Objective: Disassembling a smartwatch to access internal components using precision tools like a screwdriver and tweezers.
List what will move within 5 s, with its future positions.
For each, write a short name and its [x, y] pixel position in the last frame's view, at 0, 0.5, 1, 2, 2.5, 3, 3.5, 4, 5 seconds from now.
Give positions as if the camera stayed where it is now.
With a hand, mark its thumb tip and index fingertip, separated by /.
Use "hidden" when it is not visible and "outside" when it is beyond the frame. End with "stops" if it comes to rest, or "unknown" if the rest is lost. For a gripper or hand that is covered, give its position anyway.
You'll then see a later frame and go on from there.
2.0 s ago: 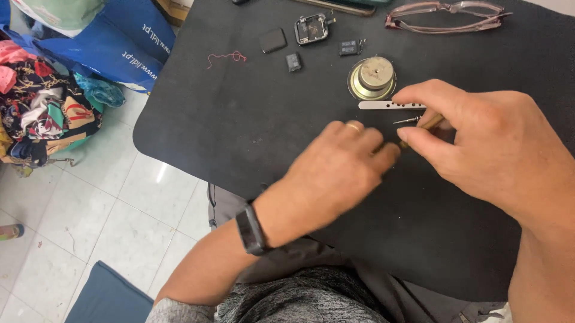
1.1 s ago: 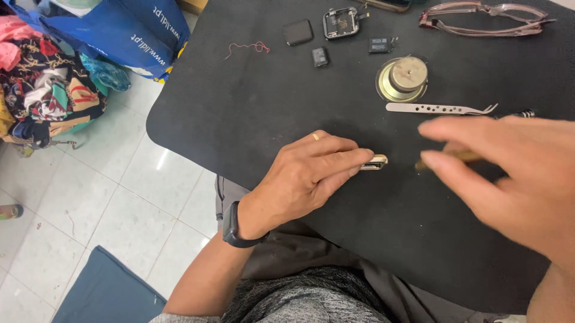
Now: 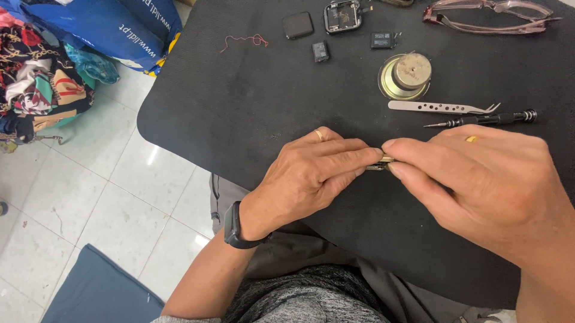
right hand: [398, 149]/[397, 150] [399, 153]/[397, 152] [398, 154]/[394, 152] [396, 157]/[376, 144] [400, 158]/[377, 148] [385, 145]/[388, 150] [396, 152]/[381, 148] [383, 143]/[386, 150] [395, 160]/[383, 152]

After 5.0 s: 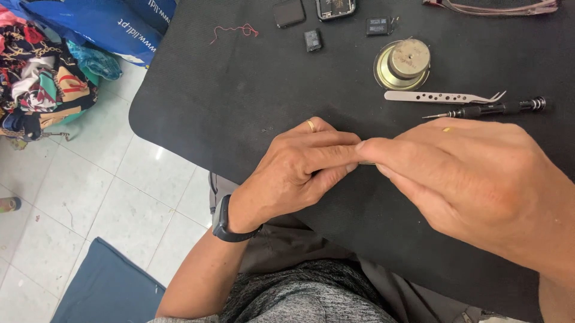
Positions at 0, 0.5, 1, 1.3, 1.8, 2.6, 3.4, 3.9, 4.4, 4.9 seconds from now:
left hand: [355, 163]/[373, 149] [353, 162]/[372, 150] [352, 164]/[369, 152] [353, 165]/[371, 151] [352, 169]/[369, 162] [350, 159]/[369, 146] [347, 155]/[370, 140] [347, 154]/[371, 139] [346, 153]/[370, 140] [345, 153]/[370, 148]
right hand: [385, 152]/[370, 144] [377, 154]/[364, 155] [373, 156]/[361, 151] [375, 162]/[363, 168] [397, 175]/[387, 172] [403, 158]/[391, 150] [380, 149]/[365, 149] [382, 150]/[365, 148] [381, 149]/[365, 149] [380, 152]/[358, 147]

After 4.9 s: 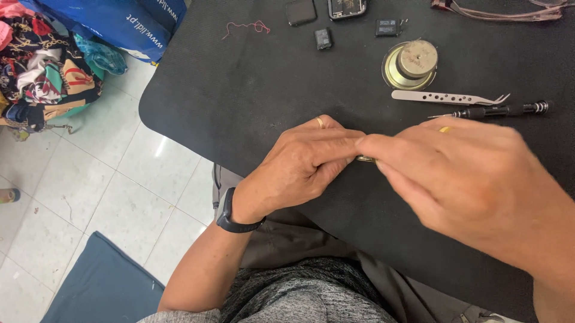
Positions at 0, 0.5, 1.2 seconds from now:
gold smartwatch body: [366, 158] [378, 155] [371, 109]
left hand: [351, 149]/[376, 145] [362, 160]/[375, 146] [353, 110]/[357, 65]
right hand: [386, 147]/[366, 141] [423, 148]/[396, 147] [375, 142]/[390, 103]

